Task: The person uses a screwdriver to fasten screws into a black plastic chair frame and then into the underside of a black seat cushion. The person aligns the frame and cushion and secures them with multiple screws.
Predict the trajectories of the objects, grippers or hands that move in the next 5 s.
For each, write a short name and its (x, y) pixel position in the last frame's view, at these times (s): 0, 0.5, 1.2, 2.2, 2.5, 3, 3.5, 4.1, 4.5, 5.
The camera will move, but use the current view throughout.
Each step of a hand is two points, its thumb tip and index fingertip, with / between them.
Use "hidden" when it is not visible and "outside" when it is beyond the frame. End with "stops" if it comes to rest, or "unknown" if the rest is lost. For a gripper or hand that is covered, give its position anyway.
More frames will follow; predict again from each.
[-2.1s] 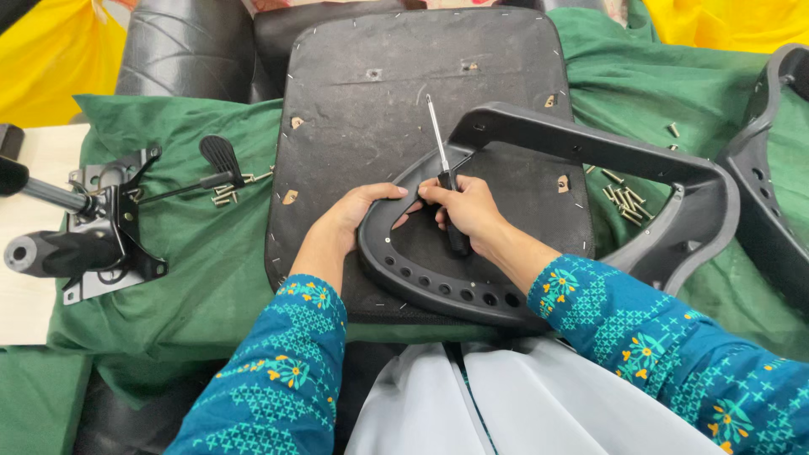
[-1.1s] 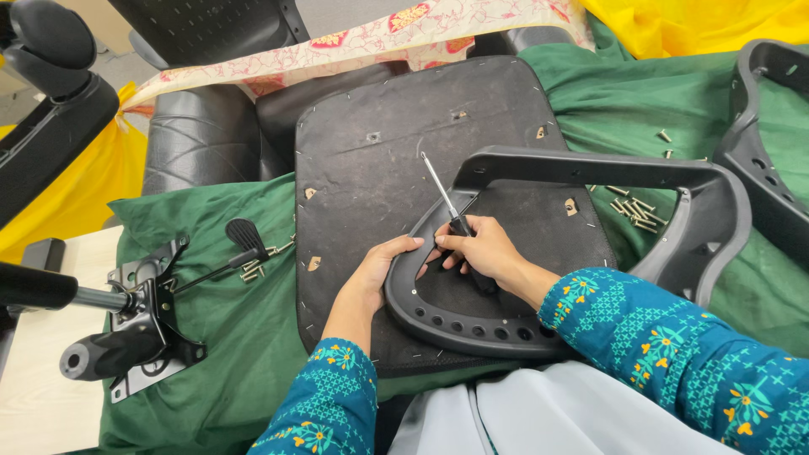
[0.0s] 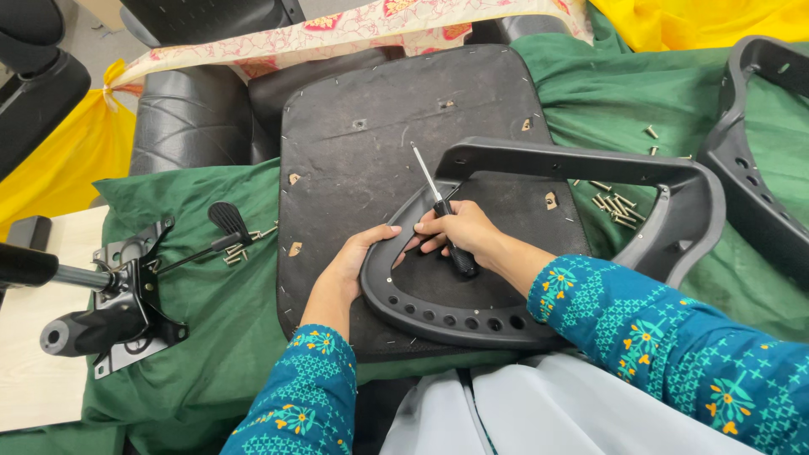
black-handled screwdriver: (444, 209) (446, 210) (461, 205) (471, 191) (465, 196) (460, 196) (458, 195) (456, 201) stops
black plastic armrest frame: (506, 326) (505, 327) (533, 322) (541, 317) stops
right hand: (419, 224)/(421, 228) (420, 228)/(424, 232) (479, 235)/(465, 170) (467, 168)/(491, 143) (459, 174)/(483, 149) (456, 171)/(481, 148) (452, 164)/(482, 142) (456, 177)/(473, 153) (450, 168)/(436, 133) (454, 168)/(432, 143)

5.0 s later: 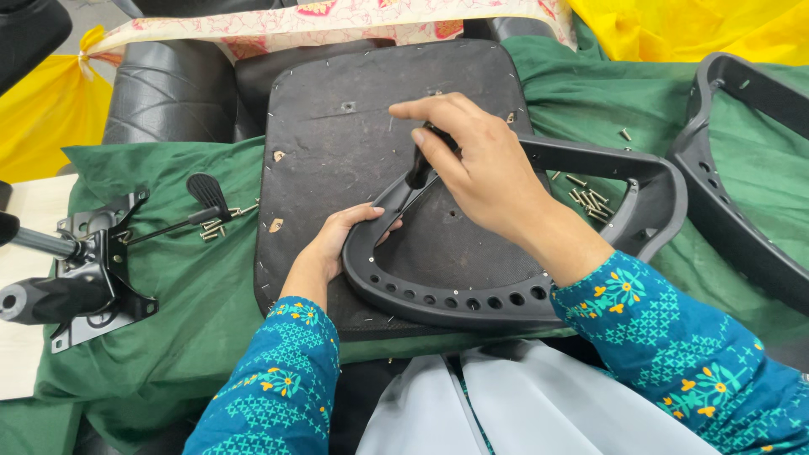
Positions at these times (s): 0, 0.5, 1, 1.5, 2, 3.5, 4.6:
black-handled screwdriver: (418, 172) (408, 176) (404, 158) (404, 175) (404, 168) (387, 169) (380, 172)
black plastic armrest frame: (506, 303) (500, 302) (496, 300) (497, 300) (480, 300) (490, 295) (483, 297)
small silver screw: (399, 215) (399, 211) (398, 210) (397, 210) (397, 207) (378, 217) (390, 213)
left hand: (378, 211)/(389, 212) (375, 210)/(386, 209) (372, 210)/(381, 199) (372, 210)/(380, 196) (375, 208)/(381, 195) (374, 212)/(381, 194) (370, 211)/(375, 196)
right hand: (420, 136)/(401, 111) (403, 153)/(379, 126) (401, 161)/(382, 133) (386, 149)/(387, 144) (403, 129)/(384, 119) (382, 126)/(374, 100) (381, 150)/(354, 109)

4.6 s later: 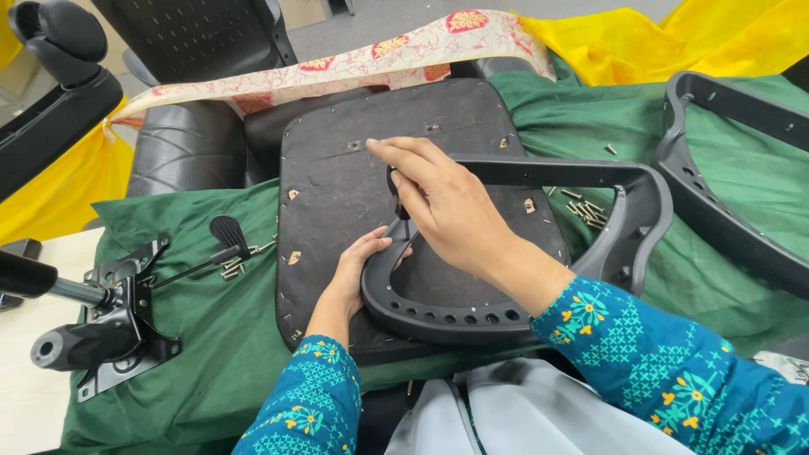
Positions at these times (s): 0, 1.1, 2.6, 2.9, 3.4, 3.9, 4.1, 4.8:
black-handled screwdriver: (399, 202) (408, 189) (408, 181) (400, 189) (401, 195) (402, 201) (406, 200) (424, 198)
right hand: (399, 182)/(373, 147) (408, 167)/(381, 127) (406, 140)/(384, 112) (392, 150)/(371, 133) (379, 155)/(369, 138) (396, 171)/(370, 144) (401, 171)/(377, 145) (419, 180)/(413, 159)

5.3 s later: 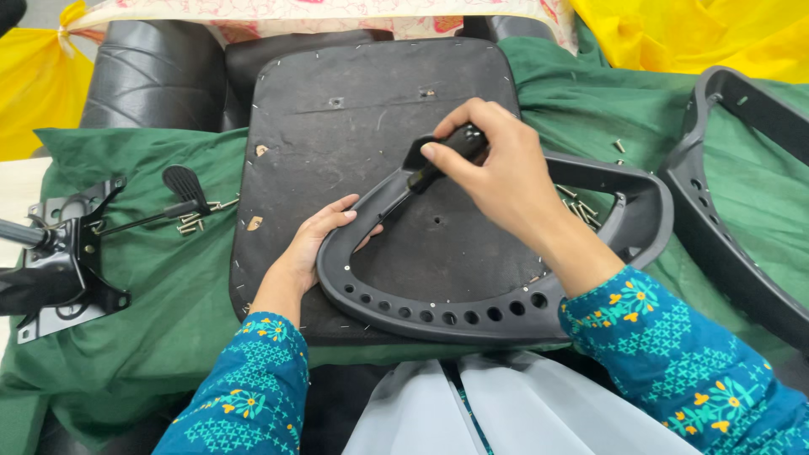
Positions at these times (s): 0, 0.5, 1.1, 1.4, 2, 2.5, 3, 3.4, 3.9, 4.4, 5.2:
black-handled screwdriver: (430, 172) (456, 99) (427, 180) (475, 167) (667, 154) (737, 154) (706, 176) (613, 195) (576, 181) (581, 160) (539, 166)
black plastic armrest frame: (483, 317) (469, 311) (452, 316) (487, 314) (601, 285) (775, 255) outside outside stops
metal bolt: hidden hidden hidden hidden hidden hidden hidden hidden hidden (553, 177) (511, 183)
left hand: (350, 214)/(358, 196) (341, 213)/(349, 196) (354, 234)/(373, 210) (388, 210)/(392, 227) (441, 224)/(447, 215) (628, 180)/(617, 174) (675, 294)/(652, 297) (645, 308)/(619, 275) (499, 218)/(480, 188) (494, 219)/(476, 192) (508, 195)/(504, 185)
right hand: (429, 151)/(445, 138) (480, 110)/(470, 91) (428, 207)/(409, 186) (467, 179)/(454, 179) (645, 159)/(638, 171) (715, 162)/(708, 159) (687, 187)/(683, 188) (598, 203)/(602, 211) (566, 201)/(576, 196) (555, 183)/(574, 180) (515, 190)/(529, 185)

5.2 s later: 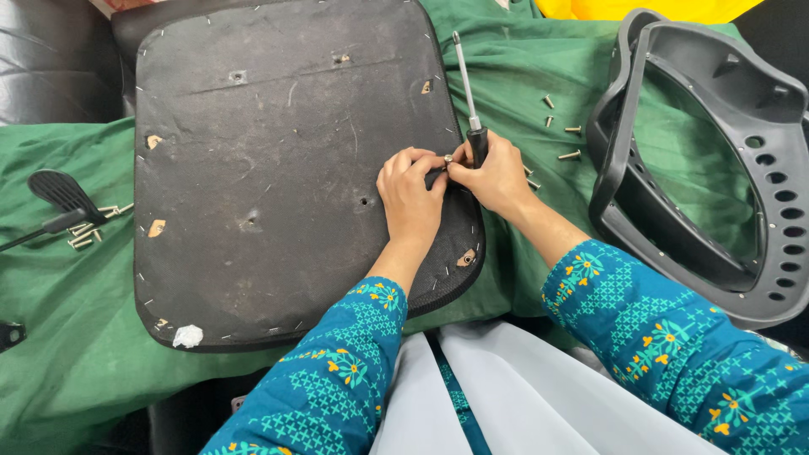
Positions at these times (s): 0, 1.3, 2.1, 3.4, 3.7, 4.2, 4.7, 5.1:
black-handled screwdriver: (478, 139) (511, 100) (503, 112) (467, 109) (466, 109) (466, 97) stops
right hand: (454, 166)/(469, 160) (515, 97)/(543, 55) (495, 98)/(527, 57) (469, 66)/(453, 20) (468, 74)/(455, 24) (469, 45)/(451, 8) (466, 46)/(452, 10) (474, 40)/outside

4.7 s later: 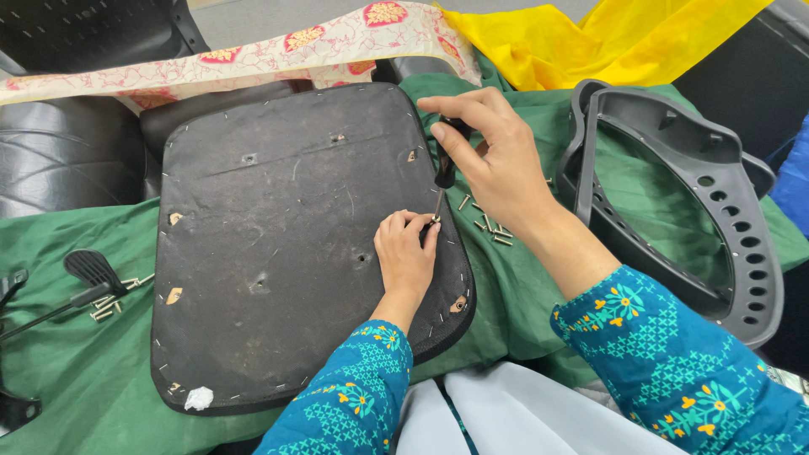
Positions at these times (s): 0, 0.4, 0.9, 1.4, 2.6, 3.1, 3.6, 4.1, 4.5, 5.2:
left hand: (437, 226)/(431, 219) (438, 226)/(429, 221) (437, 226)/(430, 220) (436, 229)/(430, 222) (434, 233)/(432, 220) (435, 235)/(433, 221) (434, 237)/(435, 222) (441, 244)/(439, 219) stops
right hand: (442, 133)/(429, 108) (447, 129)/(431, 99) (445, 126)/(435, 106) (433, 130)/(424, 108) (430, 117)/(410, 93) (423, 129)/(413, 109) (428, 122)/(420, 105) (439, 103)/(429, 80) (435, 110)/(429, 83) (433, 109)/(417, 86)

